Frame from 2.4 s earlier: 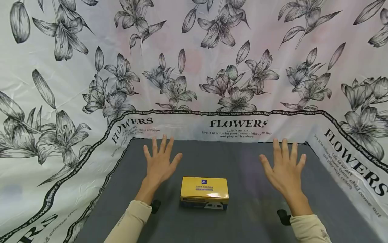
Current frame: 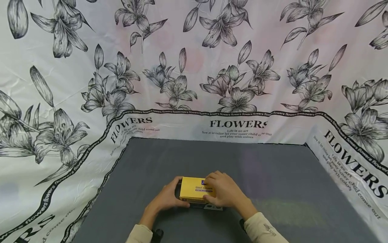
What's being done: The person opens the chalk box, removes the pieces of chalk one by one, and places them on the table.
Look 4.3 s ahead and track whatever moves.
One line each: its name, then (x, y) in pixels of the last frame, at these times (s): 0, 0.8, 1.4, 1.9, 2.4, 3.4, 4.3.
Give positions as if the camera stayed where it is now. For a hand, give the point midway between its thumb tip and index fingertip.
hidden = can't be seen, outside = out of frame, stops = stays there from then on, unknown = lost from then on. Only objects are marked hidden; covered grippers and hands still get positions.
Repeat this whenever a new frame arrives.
right hand: (206, 189) (206, 190) (209, 189) (210, 189) (209, 185) (227, 186) (225, 177)

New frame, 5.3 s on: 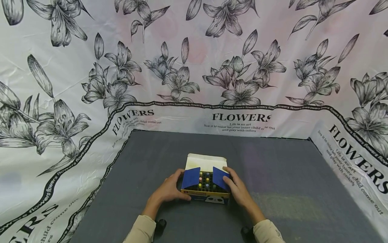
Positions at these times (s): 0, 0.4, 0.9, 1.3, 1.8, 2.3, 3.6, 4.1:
left hand: (192, 183) (192, 183) (191, 180) (193, 173) (203, 175) (195, 170) (181, 181) (184, 182)
right hand: (225, 171) (226, 170) (228, 168) (217, 173) (217, 174) (227, 170) (236, 182) (233, 182)

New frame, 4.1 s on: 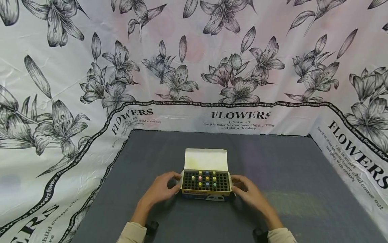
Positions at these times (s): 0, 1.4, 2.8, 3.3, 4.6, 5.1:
green chalk stick: (215, 185) (215, 185) (214, 185) (213, 184) (211, 178) (217, 174)
left hand: (184, 180) (185, 175) (194, 177) stops
right hand: (233, 180) (236, 179) (217, 184) (215, 183) (214, 177) (222, 167)

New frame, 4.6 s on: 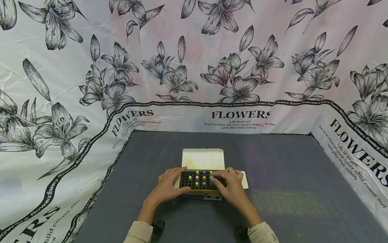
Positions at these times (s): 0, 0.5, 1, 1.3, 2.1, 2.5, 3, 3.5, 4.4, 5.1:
green chalk stick: (212, 178) (217, 174) (244, 173) (255, 178) (254, 196) (254, 202) stops
right hand: (214, 178) (223, 167) (249, 162) (258, 167) (254, 188) (253, 191) (253, 186) (251, 173) (217, 177) (213, 177)

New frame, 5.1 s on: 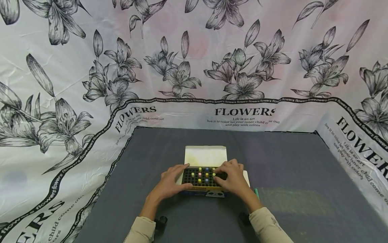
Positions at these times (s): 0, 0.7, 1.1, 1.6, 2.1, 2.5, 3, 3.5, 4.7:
yellow chalk stick: (214, 174) (214, 173) (214, 172) (223, 169) (243, 169) (257, 174) (269, 186) (270, 199) (266, 200)
right hand: (216, 175) (217, 173) (217, 169) (227, 163) (246, 161) (260, 166) (268, 177) (266, 189) (263, 188)

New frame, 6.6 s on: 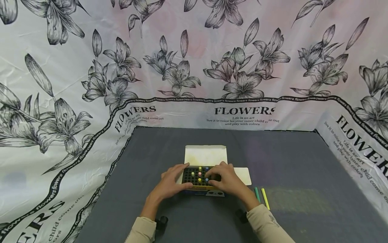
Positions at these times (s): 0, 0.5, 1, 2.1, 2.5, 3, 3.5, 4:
blue chalk stick: (207, 180) (207, 179) (208, 175) (239, 171) (252, 174) (268, 182) (274, 194) (273, 198)
right hand: (209, 179) (209, 180) (210, 173) (241, 162) (255, 164) (268, 173) (272, 183) (269, 189)

